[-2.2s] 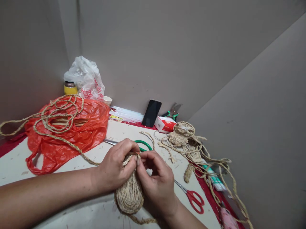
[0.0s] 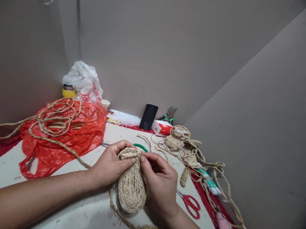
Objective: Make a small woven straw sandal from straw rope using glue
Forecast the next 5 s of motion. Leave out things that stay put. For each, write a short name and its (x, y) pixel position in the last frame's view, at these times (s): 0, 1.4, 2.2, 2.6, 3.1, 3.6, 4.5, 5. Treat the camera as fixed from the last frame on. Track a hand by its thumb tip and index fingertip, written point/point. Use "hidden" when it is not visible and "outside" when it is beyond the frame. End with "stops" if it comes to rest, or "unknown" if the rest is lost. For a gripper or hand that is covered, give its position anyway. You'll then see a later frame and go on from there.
small woven straw sandal: (131, 180) (122, 174) (121, 174) (125, 175) (127, 164) (123, 178) (132, 167) (131, 166)
left hand: (138, 160)/(136, 154) (134, 156)/(131, 144) (131, 156)/(131, 146) (132, 157)/(135, 154) (131, 159)/(133, 165) (131, 157)/(130, 163) (131, 150)/(131, 139) (131, 147)/(131, 137)
right hand: (142, 158)/(140, 156) (139, 155)/(134, 161) (134, 162)/(127, 165) (134, 161)/(127, 161) (133, 166)/(126, 168) (133, 164)/(134, 153) (146, 152)/(144, 148) (145, 153)/(144, 150)

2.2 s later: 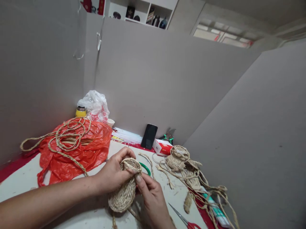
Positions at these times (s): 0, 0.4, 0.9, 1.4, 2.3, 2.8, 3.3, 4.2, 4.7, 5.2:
small woven straw sandal: (126, 186) (129, 188) (131, 178) (127, 191) (136, 181) (134, 181) (134, 183) (134, 185) (133, 182) (132, 181)
left hand: (135, 171)/(134, 161) (135, 171)/(138, 168) (134, 173)/(136, 178) (135, 172)/(133, 177) (135, 165)/(135, 155) (135, 162)/(134, 154) (133, 163)/(135, 158) (135, 163)/(129, 161) (134, 159)/(132, 155) (137, 161)/(135, 157)
right hand: (137, 176)/(131, 179) (137, 176)/(131, 176) (136, 180)/(130, 183) (136, 179)/(137, 168) (147, 168)/(146, 165) (146, 170)/(146, 167) (147, 169)/(145, 167) (146, 169)/(145, 167) (144, 168)/(144, 167) (143, 169)/(142, 169)

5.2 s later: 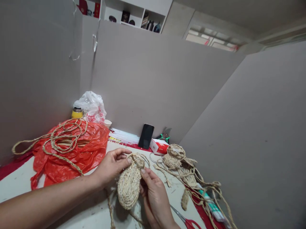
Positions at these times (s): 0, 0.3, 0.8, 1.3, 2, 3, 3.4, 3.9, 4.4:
small woven straw sandal: (131, 181) (128, 184) (129, 197) (133, 194) (138, 173) (135, 170) (136, 172) (136, 174) (136, 174)
left hand: (135, 160)/(133, 156) (132, 161)/(131, 159) (136, 177)/(143, 170) (139, 170)/(137, 167) (130, 179)/(141, 150) (132, 171)/(139, 172) (134, 177)/(142, 174) (133, 181)/(143, 175) (132, 178)/(141, 174)
right hand: (141, 168)/(139, 168) (140, 170)/(139, 170) (137, 174)/(135, 172) (140, 175)/(138, 169) (145, 175)/(143, 172) (143, 181)/(143, 180) (137, 181)/(136, 182) (137, 177)/(137, 181) (138, 177)/(136, 183)

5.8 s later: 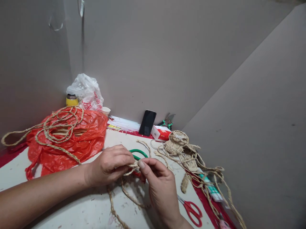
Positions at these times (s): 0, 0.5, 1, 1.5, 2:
small woven straw sandal: (131, 168) (131, 165) (135, 160) stops
pink hot glue gun: (224, 225) (224, 225) (224, 225) (224, 225) outside
left hand: (130, 169)/(138, 168) (130, 164)/(137, 163) (128, 164)/(136, 162) (125, 167)/(134, 165) (125, 167)/(133, 165)
right hand: (140, 162)/(140, 164) (150, 154)/(148, 158) (211, 178)/(210, 184) outside outside

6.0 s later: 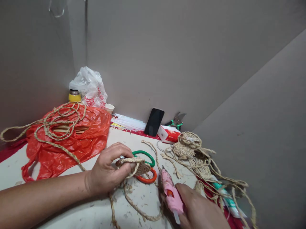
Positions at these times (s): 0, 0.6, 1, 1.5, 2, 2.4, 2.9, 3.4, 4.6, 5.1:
small woven straw sandal: (134, 167) (143, 211) (140, 214) (138, 216) (140, 212) (139, 214) (138, 216) (139, 210) (163, 200) (159, 201)
left hand: (132, 163)/(135, 163) (149, 185)/(143, 179) (149, 188)/(143, 184) (150, 194)/(143, 186) (148, 183)/(142, 180) (147, 188)/(142, 184) (150, 194)/(145, 188) (148, 183)/(141, 180) (145, 175)/(145, 172) (151, 185)/(139, 173)
right hand: (177, 199)/(176, 202) (168, 198)/(158, 195) (161, 196)/(151, 192) (157, 197)/(150, 203) (163, 203)/(158, 188) (161, 203)/(161, 184) (161, 208)/(163, 181) (174, 196)/(179, 172) unknown

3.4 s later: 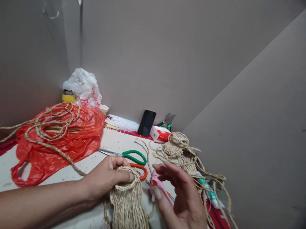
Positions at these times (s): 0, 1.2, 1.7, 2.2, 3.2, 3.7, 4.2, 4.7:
small woven straw sandal: (128, 202) (148, 190) (144, 191) (131, 205) (134, 220) (127, 216) (126, 214) (141, 204)
left hand: (137, 178)/(132, 176) (133, 169)/(133, 167) (137, 177)/(128, 168) (137, 180)/(136, 181) (138, 201)/(137, 207) (143, 190)/(137, 187) (143, 191)/(142, 187) (133, 197)/(141, 200)

